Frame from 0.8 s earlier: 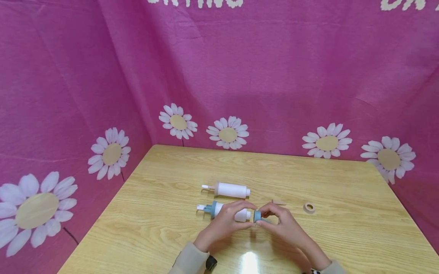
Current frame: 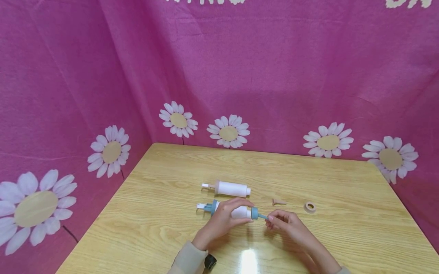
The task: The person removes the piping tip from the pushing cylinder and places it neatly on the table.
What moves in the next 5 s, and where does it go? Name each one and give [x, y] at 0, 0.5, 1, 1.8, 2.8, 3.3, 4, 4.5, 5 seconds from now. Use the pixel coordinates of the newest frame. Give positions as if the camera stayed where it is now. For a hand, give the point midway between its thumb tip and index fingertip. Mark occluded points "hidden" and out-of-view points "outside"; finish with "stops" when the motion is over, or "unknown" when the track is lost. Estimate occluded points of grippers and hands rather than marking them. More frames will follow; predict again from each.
blue screw ring cap: [254, 213] [255, 216] [255, 216] [261, 215] [289, 217] [307, 219] [318, 222] [318, 225] [318, 228]
blue piping tip: [261, 216] [259, 217] [257, 216] [253, 214] [257, 211] [268, 212] [277, 214] stops
left hand: [255, 210] [254, 213] [254, 212] [252, 210] [258, 208] [268, 209] [277, 211] [277, 212] [279, 214]
right hand: [268, 215] [265, 215] [263, 210] [263, 210] [289, 212] [307, 214] [318, 216] [317, 221] [317, 225]

